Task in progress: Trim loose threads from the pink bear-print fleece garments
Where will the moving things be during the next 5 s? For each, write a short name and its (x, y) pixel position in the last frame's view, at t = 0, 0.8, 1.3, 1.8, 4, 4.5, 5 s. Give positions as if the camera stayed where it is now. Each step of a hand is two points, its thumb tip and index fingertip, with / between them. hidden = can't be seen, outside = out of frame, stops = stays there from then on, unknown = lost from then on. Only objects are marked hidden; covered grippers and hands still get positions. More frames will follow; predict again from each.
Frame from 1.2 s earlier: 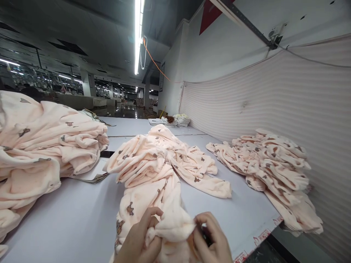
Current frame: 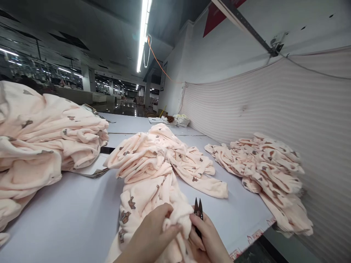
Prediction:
pink bear-print fleece garment: (158, 183) (157, 185) (158, 188) (156, 189) (144, 194) (144, 195) (147, 196)
black thread snips: (199, 216) (179, 211) (197, 222) (190, 261) (184, 231) (171, 250) (177, 245)
left hand: (174, 228)/(175, 220) (160, 217)/(167, 210) (156, 213)/(162, 201) (146, 216)/(150, 194) outside/(159, 253) (150, 249)/(159, 237) (157, 249)/(167, 235)
right hand: (192, 211)/(191, 221) (181, 213)/(174, 209) (183, 226)/(179, 218) (177, 256)/outside (175, 228)/(175, 233) (171, 251)/(166, 243) (175, 240)/(170, 242)

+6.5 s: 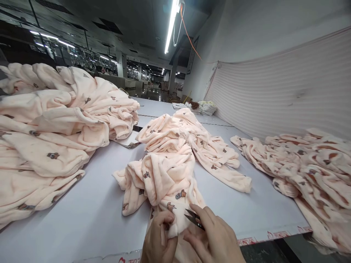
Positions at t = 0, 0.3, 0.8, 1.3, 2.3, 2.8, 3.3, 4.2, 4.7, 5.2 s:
pink bear-print fleece garment: (174, 169) (174, 166) (176, 168) (177, 170) (179, 168) (179, 166) (179, 168) (180, 167) (180, 165) (177, 162)
black thread snips: (196, 220) (198, 206) (195, 218) (198, 222) (199, 221) (202, 214) (210, 220) (208, 237) (228, 219) (216, 202)
left hand: (173, 228)/(172, 220) (177, 216)/(177, 209) (180, 215)/(183, 205) (183, 211)/(183, 203) (187, 202)/(188, 195) (188, 201)/(188, 194) (186, 221)/(183, 213) (188, 202)/(190, 199) (190, 190)/(194, 191) (186, 184)/(186, 183)
right hand: (195, 229)/(188, 213) (201, 211)/(194, 202) (197, 216)/(188, 209) (198, 226)/(191, 219) (201, 223)/(193, 212) (205, 220)/(197, 215) (208, 225)/(202, 213) (205, 235)/(201, 224) (218, 216)/(214, 216) (214, 201)/(208, 199)

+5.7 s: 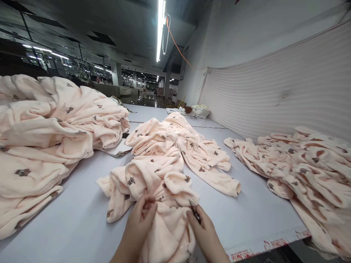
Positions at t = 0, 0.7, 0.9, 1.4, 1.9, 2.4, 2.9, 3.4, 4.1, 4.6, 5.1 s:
black thread snips: (195, 213) (182, 227) (178, 231) (185, 211) (183, 221) (187, 217) (195, 209) (191, 210) (186, 211) (175, 213) (172, 218)
left hand: (162, 206)/(159, 203) (153, 240)/(156, 242) (151, 239)/(154, 242) (159, 215)/(161, 208) (157, 212)/(159, 204) (160, 210)/(163, 202) (174, 202)/(172, 188) (160, 192)/(163, 190) (156, 226)/(152, 218) (156, 221)/(157, 219) (154, 221)/(156, 217)

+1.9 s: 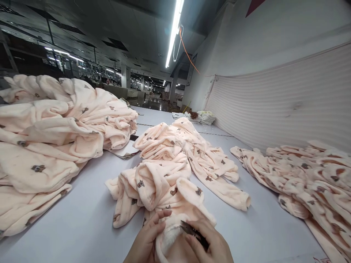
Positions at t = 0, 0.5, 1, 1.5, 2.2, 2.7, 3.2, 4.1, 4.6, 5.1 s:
pink bear-print fleece garment: (171, 175) (170, 174) (169, 176) (168, 178) (169, 176) (168, 176) (167, 175) (165, 174) stops
black thread snips: (194, 234) (198, 230) (207, 222) (203, 223) (197, 224) (186, 224) (183, 230) (179, 222) (181, 234) (178, 234)
left hand: (167, 222)/(169, 213) (171, 220)/(172, 210) (185, 213)/(180, 196) (170, 199)/(173, 198) (165, 236)/(162, 228) (165, 231)/(167, 229) (163, 231)/(165, 226) (155, 211)/(167, 215) (156, 211)/(171, 216) (142, 203)/(150, 205)
right hand: (188, 232)/(184, 224) (191, 230)/(187, 224) (205, 224)/(201, 215) unknown

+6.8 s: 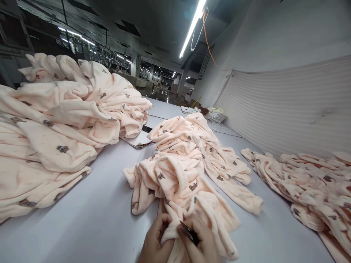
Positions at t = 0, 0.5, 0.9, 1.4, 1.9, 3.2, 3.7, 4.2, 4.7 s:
pink bear-print fleece garment: (184, 171) (185, 172) (185, 172) (185, 172) (184, 172) (185, 174) (185, 177) stops
black thread snips: (190, 233) (195, 238) (191, 238) (192, 233) (196, 213) (197, 224) (202, 226) outside (204, 255)
left hand: (174, 234)/(174, 224) (176, 231)/(173, 222) (175, 231)/(172, 223) (175, 229)/(172, 216) (167, 208)/(180, 203) (173, 214)/(185, 205) (179, 213)/(191, 210) (170, 206)/(175, 216) (179, 254)/(181, 248)
right hand: (180, 230)/(181, 241) (185, 239)/(183, 224) (185, 237)/(182, 225) (182, 237)/(187, 218) (194, 215)/(196, 218) (194, 226)/(190, 221) (200, 226)/(195, 221) outside/(176, 259) (204, 260)/(196, 250)

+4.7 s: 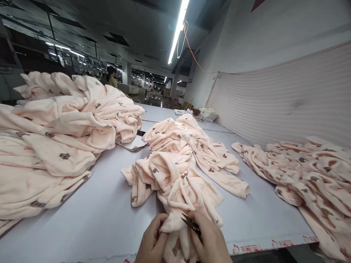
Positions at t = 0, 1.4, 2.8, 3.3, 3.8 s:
pink bear-print fleece garment: (176, 169) (175, 166) (175, 165) (175, 163) (175, 161)
black thread snips: (192, 224) (189, 217) (239, 187) (242, 212) (244, 239)
left hand: (172, 225)/(174, 222) (167, 205)/(180, 201) (199, 150)/(201, 148) unknown
right hand: (192, 228)/(185, 222) (187, 218)/(183, 211) (233, 185)/(223, 183) (229, 209)/(228, 201) (238, 238)/(231, 227)

